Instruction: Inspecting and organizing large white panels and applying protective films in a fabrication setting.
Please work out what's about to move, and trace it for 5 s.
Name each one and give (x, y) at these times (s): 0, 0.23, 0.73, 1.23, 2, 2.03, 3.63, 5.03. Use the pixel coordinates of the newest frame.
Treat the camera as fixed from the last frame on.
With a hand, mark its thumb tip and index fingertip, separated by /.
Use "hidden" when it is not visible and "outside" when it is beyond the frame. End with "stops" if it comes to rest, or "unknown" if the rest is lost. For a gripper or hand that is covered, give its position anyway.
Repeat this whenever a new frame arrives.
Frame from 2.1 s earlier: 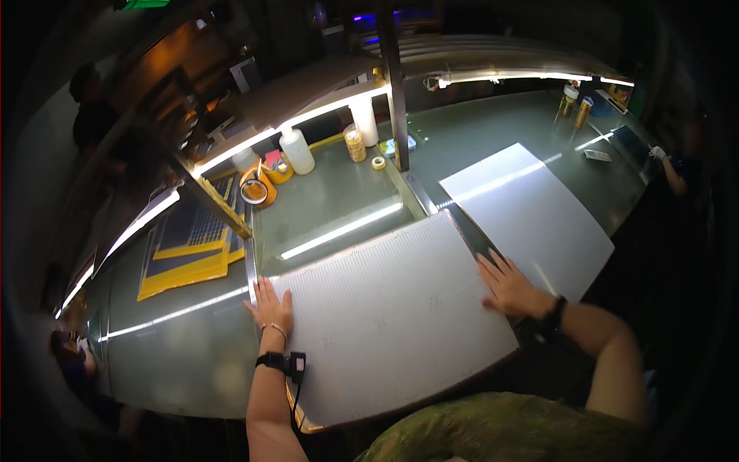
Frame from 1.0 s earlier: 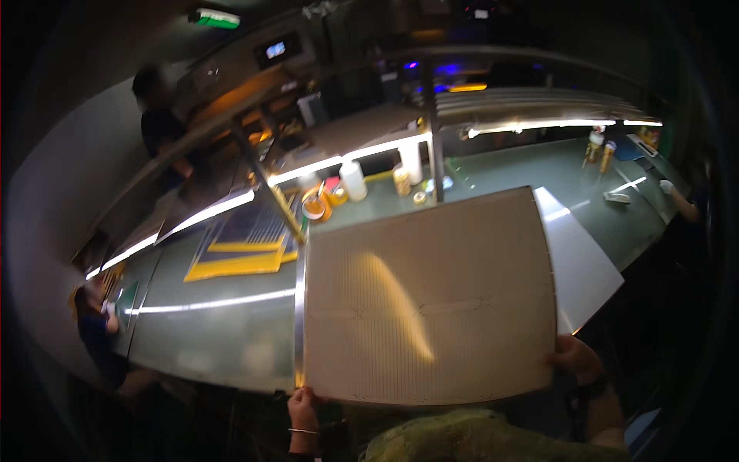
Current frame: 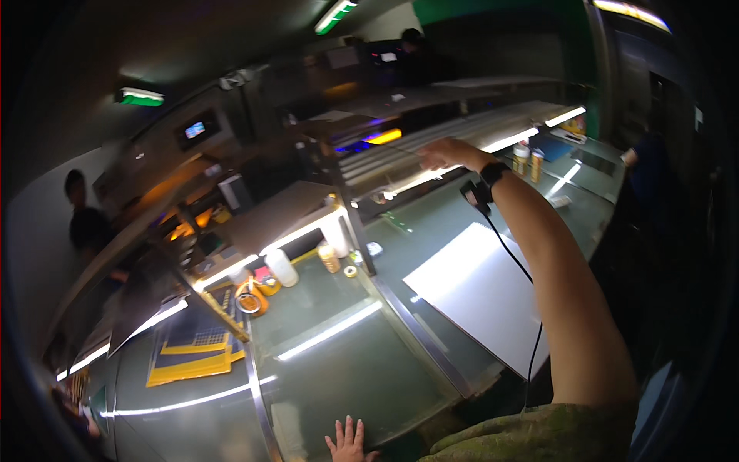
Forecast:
plain white panel: (483, 291) (501, 292) (496, 340) (571, 317) (598, 367) (594, 367) (555, 382) hidden
left hand: (376, 453)/(359, 422) (373, 453)/(358, 420) (360, 459)/(350, 423) (352, 456)/(347, 419) (345, 455)/(343, 418) (346, 454)/(343, 418) (346, 456)/(340, 418) outside/(260, 459)
right hand: (424, 149)/(422, 159) (552, 267)/(565, 256) (563, 382)/(558, 386) (620, 384)/(616, 384) (594, 395)/(592, 404) (589, 397)/(588, 405) (548, 405)/(549, 404) (172, 326)/(181, 336)

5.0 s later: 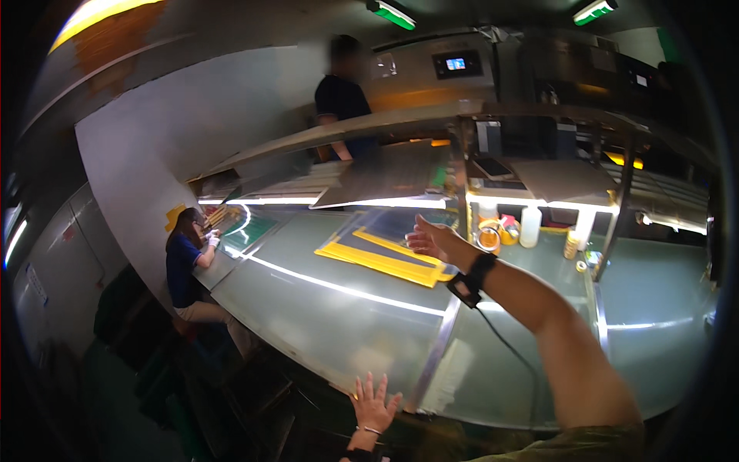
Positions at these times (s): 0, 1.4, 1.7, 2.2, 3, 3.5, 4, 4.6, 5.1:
pale blue-white panel with dotted rows: (381, 176) (376, 339) (357, 345) stops
pale blue-white panel with dotted rows: hidden outside outside outside outside (245, 451) (327, 376) (544, 392) (545, 380)
transparent film with black pattern: hidden (376, 339) (357, 345) stops
left hand: (399, 398)/(384, 379) outside outside outside outside outside (273, 448)/(289, 453) outside/(535, 460) (341, 389)/(355, 399)
right hand: (419, 219)/(415, 232) (466, 289)/(461, 295) (477, 333)/(465, 317) (495, 398)/(480, 387) outside outside/(345, 441) (466, 425)/(460, 399) (647, 396)/(637, 385) (646, 369)/(644, 354)

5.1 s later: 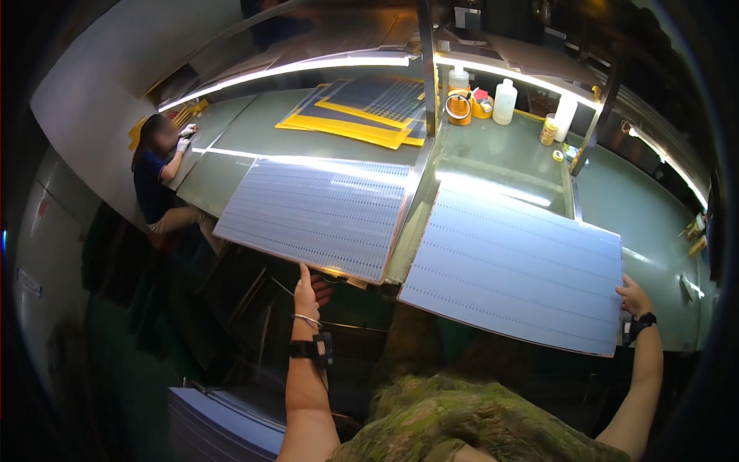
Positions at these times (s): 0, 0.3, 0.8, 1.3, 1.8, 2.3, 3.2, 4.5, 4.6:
pale blue-white panel with dotted rows: (318, 216) (313, 219) (312, 242) (312, 242) (309, 239) (311, 241) (309, 212) stops
transparent film with black pattern: (318, 216) (313, 219) (311, 242) (311, 242) (308, 239) (309, 242) (379, 166) (540, 266) (539, 267)
left hand: (305, 266)/(322, 277) (308, 256)/(310, 267) (302, 287)/(311, 280) (299, 292)/(309, 284) (299, 285)/(310, 277) (293, 285)/(307, 276) (266, 267)/(265, 264) (426, 181)/(429, 180) (424, 184)/(427, 181)
right hand: (620, 291)/(618, 274) (613, 285)/(614, 267) (383, 328)/(374, 306) (364, 348)/(343, 332) (359, 341)/(339, 318) (354, 338)/(348, 326) (531, 133)/(513, 123) (598, 353)/(599, 357) (597, 353)/(599, 357)

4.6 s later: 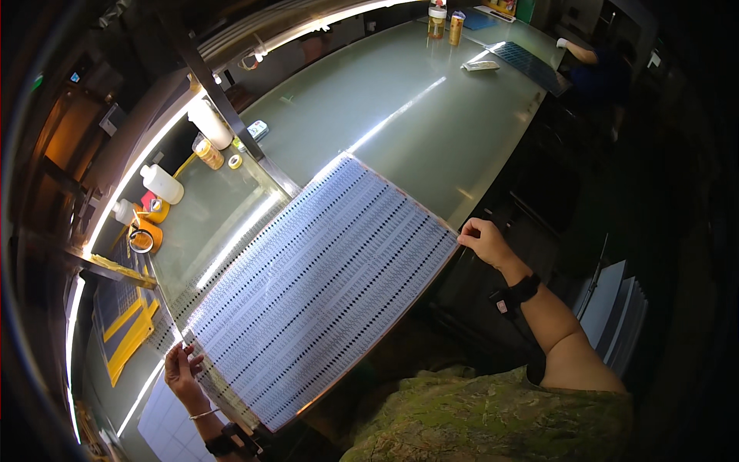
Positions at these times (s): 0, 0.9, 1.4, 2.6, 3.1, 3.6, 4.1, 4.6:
pale blue-white panel with dotted rows: (323, 289) (323, 289) (323, 289) (323, 289) (323, 289) (309, 294) (223, 275) (308, 299)
transparent film with black pattern: (309, 283) (306, 293) (311, 296) (316, 293) (310, 298) (308, 295) hidden hidden
left hand: (178, 351)/(179, 343) (192, 345)/(193, 340) (206, 330)/(194, 317) (216, 329)/(199, 319) (289, 406)/(250, 398) (282, 417)/(293, 417) (303, 426)/(303, 407) (326, 401)/(326, 387)
right hand: (460, 239)/(465, 237) (459, 238)/(466, 237) (471, 234)/(476, 232) (360, 176)/(355, 155) (450, 245)/(443, 210) (388, 326)/(362, 315) (270, 147)/(263, 130) (275, 212)/(269, 207)

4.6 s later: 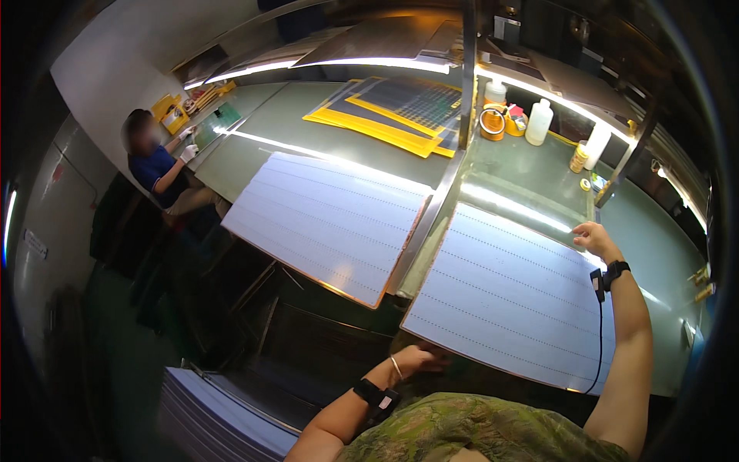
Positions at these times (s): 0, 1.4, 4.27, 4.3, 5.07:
pale blue-white panel with dotted rows: (327, 223) (308, 232) (302, 369) (302, 369) (305, 360)
transparent film with black pattern: hidden (310, 226) (526, 300) stops
left hand: (436, 350)/(445, 344) (256, 267)/(279, 243) (314, 380)/(311, 380) (315, 380)/(312, 379) (320, 373)/(311, 372)
right hand: (576, 242)/(575, 235) (360, 287)/(328, 284) (602, 367)/(597, 356) stops

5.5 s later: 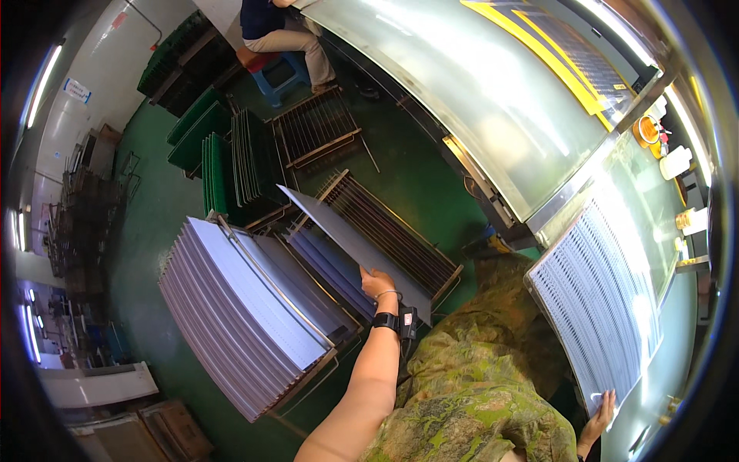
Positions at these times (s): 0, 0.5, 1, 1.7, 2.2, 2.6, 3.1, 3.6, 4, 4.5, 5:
transparent film with black pattern: (598, 300) (598, 300) (598, 300) (598, 300) (598, 300) (594, 319) (594, 317) (595, 305) (594, 309) (602, 307) (600, 309)
left hand: (373, 269)/(360, 264) (375, 269)/(362, 263) (375, 263)/(363, 259) (515, 282)/(511, 284) (493, 252)/(490, 250) (503, 251)/(504, 240) (500, 249)/(500, 241) (507, 264)/(509, 256) (504, 263)/(507, 252) (499, 251)/(494, 224) (530, 256)/(547, 229)
right hand: (604, 408)/(609, 393) (603, 408)/(609, 393) (603, 409)/(609, 393) (574, 425)/(587, 416) (572, 436)/(574, 431) (586, 431)/(584, 434) (585, 426)/(584, 429) (584, 431)/(581, 434) (582, 432)/(579, 436) (600, 415)/(614, 401) (641, 347)/(649, 339)

